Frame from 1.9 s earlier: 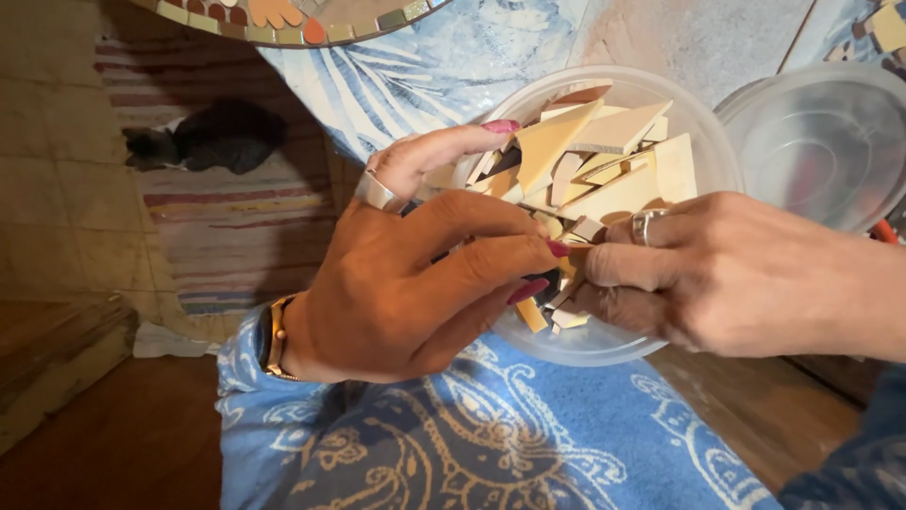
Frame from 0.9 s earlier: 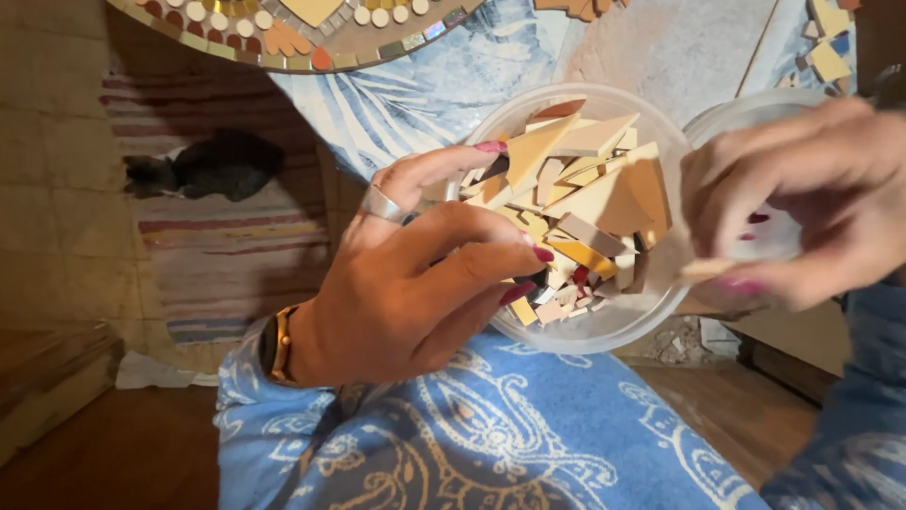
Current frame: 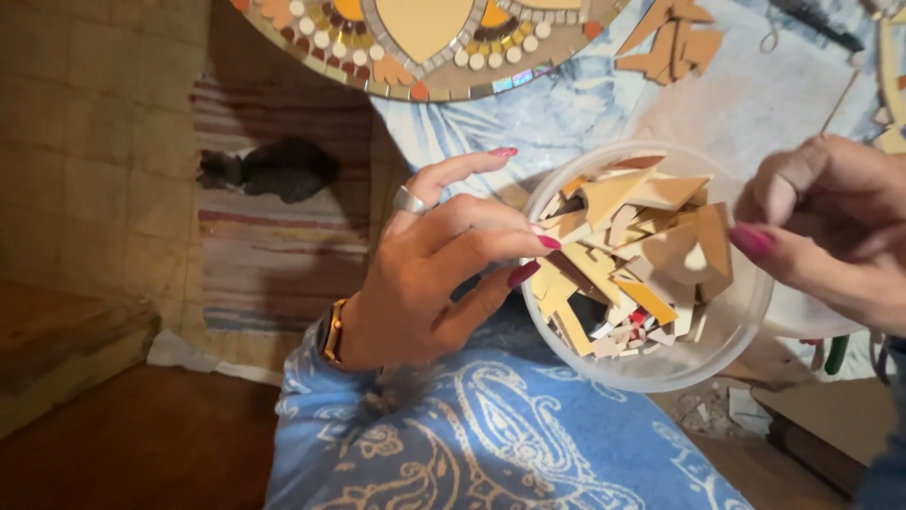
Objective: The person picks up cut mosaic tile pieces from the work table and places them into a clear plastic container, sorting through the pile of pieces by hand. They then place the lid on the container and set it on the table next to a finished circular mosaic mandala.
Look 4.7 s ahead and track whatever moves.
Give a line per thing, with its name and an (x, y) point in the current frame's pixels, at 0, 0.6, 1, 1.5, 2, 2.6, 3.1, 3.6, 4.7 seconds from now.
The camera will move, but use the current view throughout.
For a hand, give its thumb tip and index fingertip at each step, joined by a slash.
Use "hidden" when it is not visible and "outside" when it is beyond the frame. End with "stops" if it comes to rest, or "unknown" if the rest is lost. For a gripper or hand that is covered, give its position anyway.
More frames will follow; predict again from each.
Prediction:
clear round plastic container of tile pieces: (647, 266) (647, 266) (635, 260) (627, 270) (635, 272) (609, 263) (635, 284) (626, 274) (610, 266)
left hand: (521, 270)/(544, 251) (546, 255)/(546, 196) (560, 180)/(572, 128) (565, 198)/(607, 155) (549, 235)/(618, 144) (521, 274)/(539, 128) (525, 290)/(565, 148) (525, 284)/(559, 148) (514, 267)/(541, 152)
right hand: (752, 237)/(774, 234) (653, 238)/(662, 189) (611, 270)/(611, 221) (647, 344)/(645, 302) (756, 381)/(801, 260) (781, 270)/(777, 176) (619, 242)/(626, 179) (579, 261)/(620, 202) (577, 245)/(555, 201)

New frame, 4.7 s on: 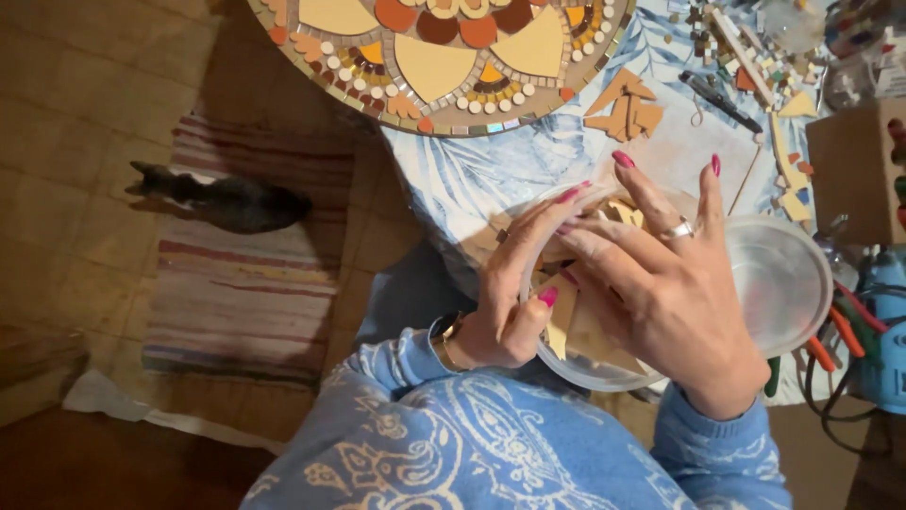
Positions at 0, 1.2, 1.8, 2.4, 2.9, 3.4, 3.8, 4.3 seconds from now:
clear round plastic container of tile pieces: (620, 288) (621, 290) (618, 288) (625, 295) (614, 295) (611, 291) (623, 299) (637, 303)
left hand: (544, 286)/(564, 196) (534, 297)/(569, 197) (539, 290)/(565, 195) (545, 289)/(574, 198) (536, 301)/(567, 203) (530, 298)/(557, 203) (550, 307)/(563, 214) (575, 321)/(558, 210)
right hand: (581, 275)/(567, 237) (603, 222)/(601, 225) (645, 215)/(642, 195) (654, 280)/(651, 259) (668, 288)/(666, 263) (735, 276)/(726, 253) (658, 329)/(687, 281) (646, 306)/(674, 281)

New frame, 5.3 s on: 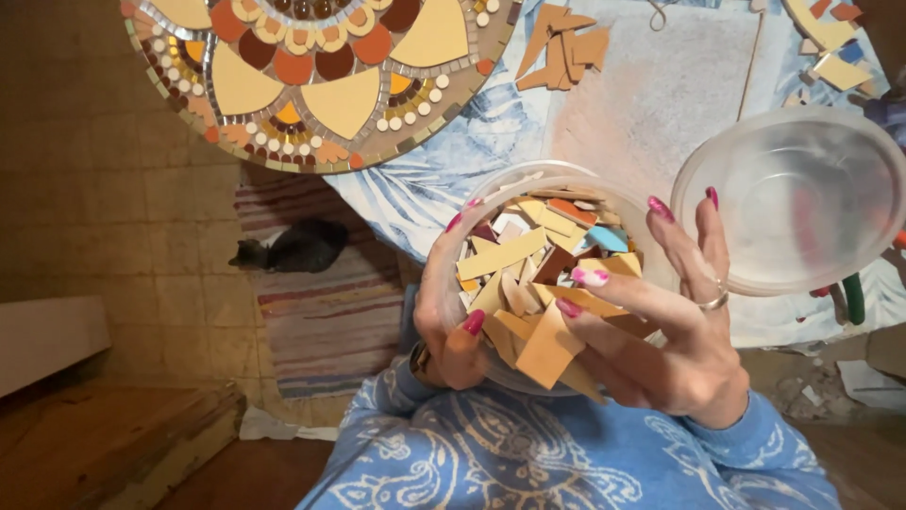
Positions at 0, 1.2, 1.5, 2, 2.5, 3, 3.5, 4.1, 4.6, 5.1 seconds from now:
clear round plastic container of tile pieces: (549, 285) (560, 277) (561, 279) (545, 277) (542, 263) (548, 272) (543, 278) (537, 278) (556, 273) (559, 267)
left hand: (472, 315)/(470, 209) (484, 299)/(478, 210) (483, 312)/(479, 214) (468, 327)/(475, 266) (457, 305)/(472, 222) (465, 294)/(468, 209) (451, 316)/(470, 210) (455, 309)/(468, 207) (472, 291)/(468, 204) (473, 292)/(466, 200)
right hand: (577, 332)/(577, 320) (585, 242)/(580, 195) (583, 238)/(597, 201) (589, 265)/(556, 222) (598, 277)/(581, 249) (592, 231)/(581, 204) (575, 226)/(563, 197) (596, 245)/(589, 200) (544, 348)/(546, 260) (580, 241)/(576, 206)

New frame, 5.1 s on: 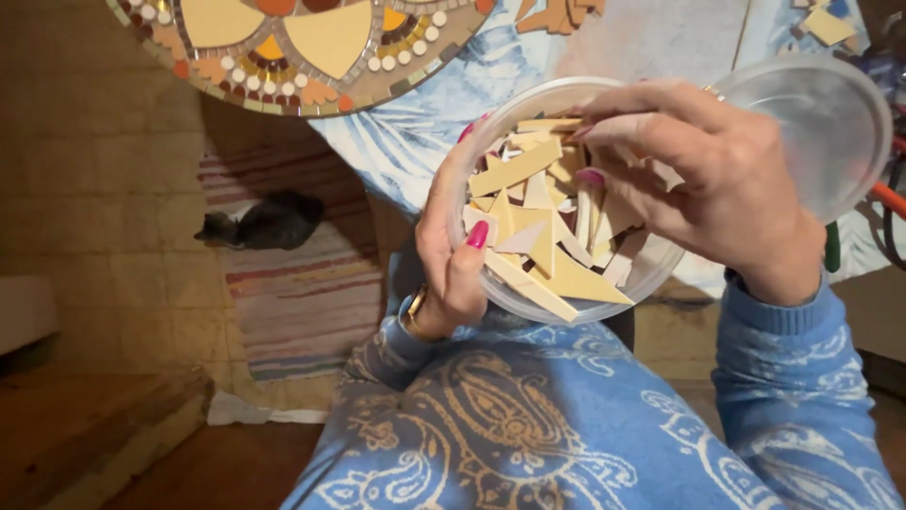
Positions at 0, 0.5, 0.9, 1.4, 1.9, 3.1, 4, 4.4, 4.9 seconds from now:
clear round plastic container of tile pieces: (569, 203) (577, 204) (577, 212) (583, 218) (590, 220) (587, 218) (595, 215) (582, 209) (596, 213)
narrow pinkish-beige tile strip: hidden hidden hidden hidden hidden hidden (687, 157) (661, 189) (632, 223)
left hand: (482, 227)/(476, 135) (487, 233)/(481, 130) (501, 233)/(492, 129) (509, 232)/(507, 130) (509, 230)/(510, 127) (515, 225)/(510, 129) (508, 223)/(506, 126) (498, 227)/(487, 132) (500, 245)/(498, 142)
right hand: (593, 172)/(593, 131) (592, 327)/(599, 250) (598, 268)/(610, 220) (627, 227)/(637, 196) (628, 291)/(607, 257) (611, 259)/(625, 224) (728, 128)/(687, 115) (713, 155)/(671, 112) (697, 293)/(657, 256)

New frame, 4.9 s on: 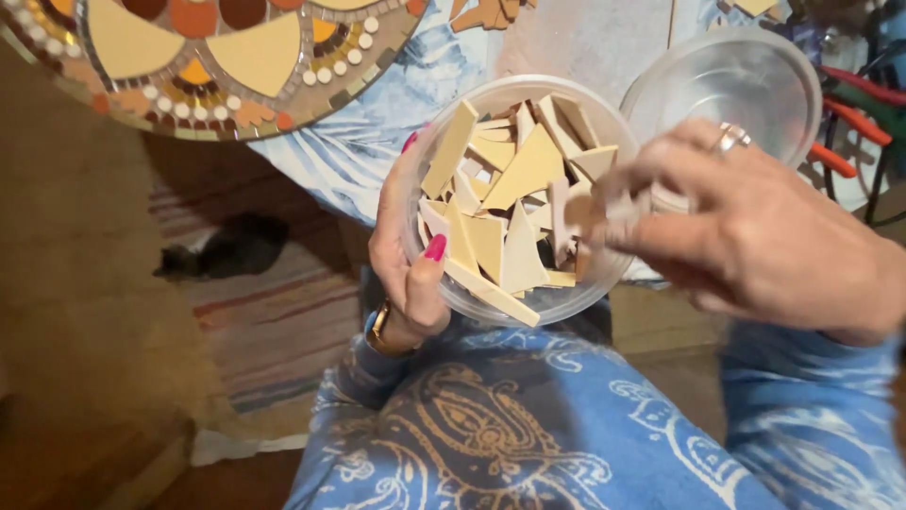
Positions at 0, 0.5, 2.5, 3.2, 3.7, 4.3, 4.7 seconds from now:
long cream tile strip: (491, 292) (491, 292) (491, 292) (480, 292) (481, 268) hidden hidden
left hand: (430, 248)/(416, 143) (431, 242)/(415, 146) (431, 243)/(408, 150) (436, 237)/(408, 161) (429, 235)/(410, 159) (432, 238)/(412, 157) (431, 242)/(405, 160)
right hand: (638, 266)/(591, 236) (621, 255)/(598, 255) outside (531, 325)/(523, 277) (552, 278)/(513, 239) (546, 270)/(524, 259) (644, 201)/(615, 191)

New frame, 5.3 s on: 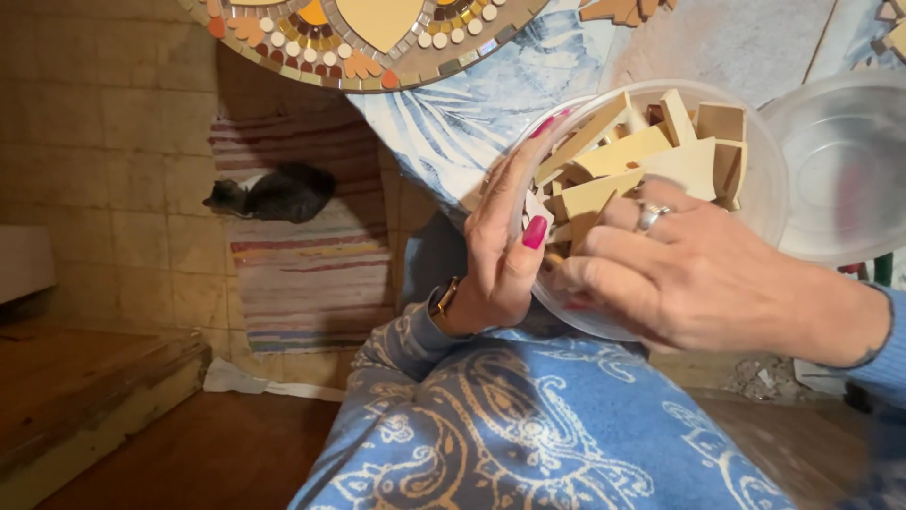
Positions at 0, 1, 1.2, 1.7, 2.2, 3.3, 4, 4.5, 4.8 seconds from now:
right hand: (580, 306)/(571, 275) (694, 279)/(682, 268) (635, 258)/(615, 193) (609, 269)/(569, 248) (642, 281)/(590, 277) (634, 289)/(583, 268) (635, 288)/(582, 279) (670, 290)/(604, 299) (638, 293)/(607, 286)

